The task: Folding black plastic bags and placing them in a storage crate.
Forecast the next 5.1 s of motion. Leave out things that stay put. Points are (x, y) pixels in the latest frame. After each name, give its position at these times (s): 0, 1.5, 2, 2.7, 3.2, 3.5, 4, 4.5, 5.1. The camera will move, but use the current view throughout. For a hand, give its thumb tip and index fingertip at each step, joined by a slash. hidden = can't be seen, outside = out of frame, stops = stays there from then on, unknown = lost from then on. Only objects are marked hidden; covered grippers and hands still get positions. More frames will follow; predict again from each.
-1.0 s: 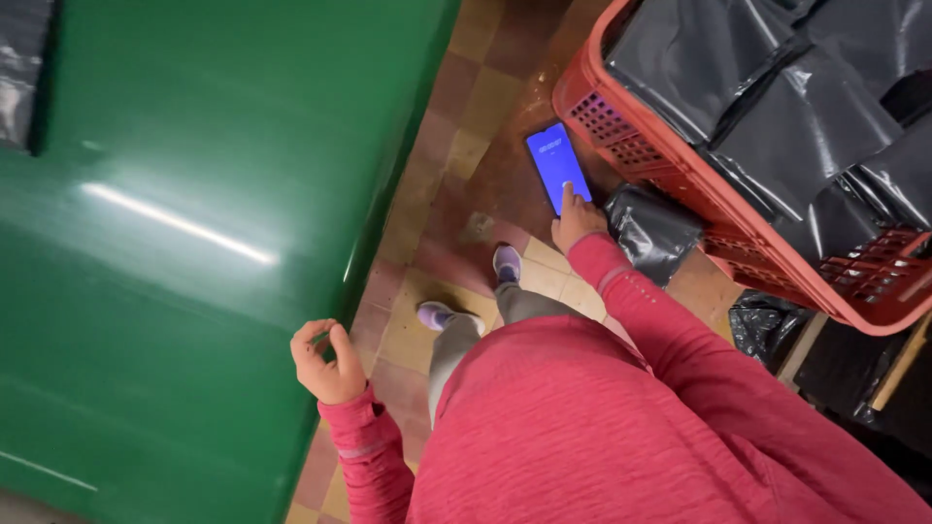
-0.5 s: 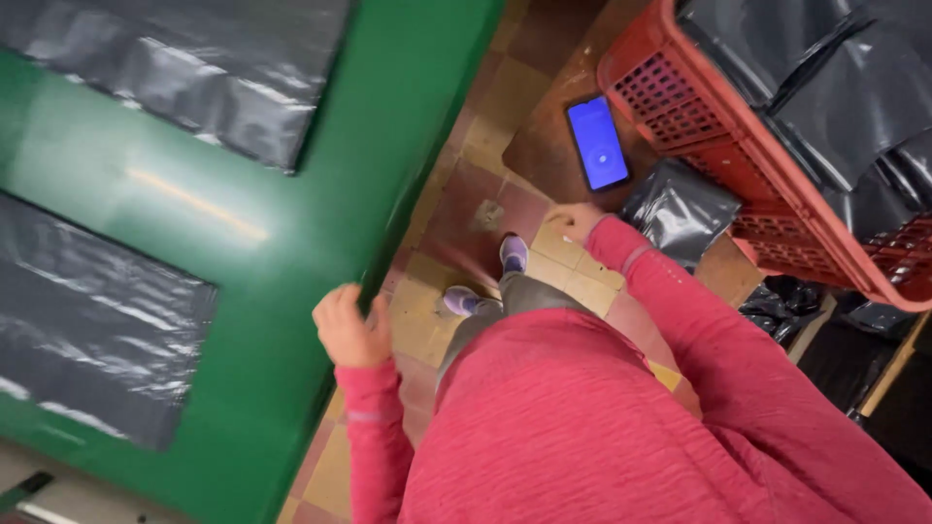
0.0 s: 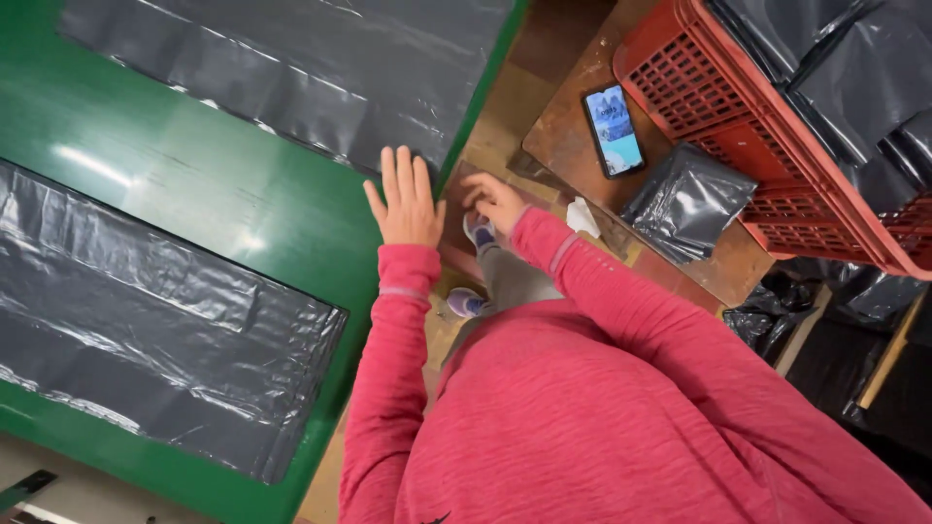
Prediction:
black plastic bag: (299, 70) (300, 107) (296, 121) (365, 183) (380, 187) (397, 262) stops
black plastic bag: (153, 323) (153, 323) (153, 323) (153, 323) (153, 323) (195, 351) (212, 361) (199, 390) (234, 405)
left hand: (441, 203)/(415, 159) (188, 120)/(175, 127) (235, 179)/(278, 132) (411, 239)/(406, 237) (359, 194)/(347, 198) (289, 321)/(238, 321) (319, 424)/(267, 419) (308, 450)/(284, 450) outside
right hand: (478, 208)/(466, 185) (287, 22)/outside (321, 47)/(309, 44) (426, 241)/(396, 231) (456, 163)/(445, 153) (444, 224)/(434, 200) (327, 346)/(316, 315) (332, 390)/(283, 400) (371, 413)/(358, 403)

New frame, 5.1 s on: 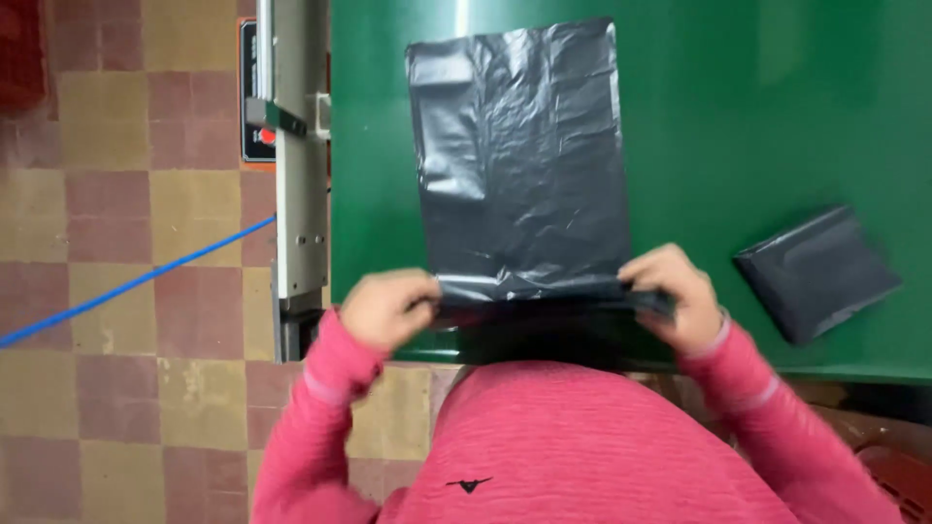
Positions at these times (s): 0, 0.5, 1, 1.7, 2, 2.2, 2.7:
black plastic bag: (521, 182) (504, 171) (511, 167) (544, 194) (561, 201) (569, 208) (710, 211)
left hand: (428, 304)/(433, 292) (409, 100)/(400, 92) (394, 123)/(458, 119) (512, 260)/(502, 252) (513, 176)/(521, 195) (546, 197)/(525, 185) (701, 195)/(700, 185)
right hand: (626, 302)/(631, 286) (551, 84)/(561, 45) (566, 105)/(566, 87) (533, 260)/(522, 238) (585, 241)/(581, 225) (594, 233)/(588, 226) (743, 233)/(775, 224)

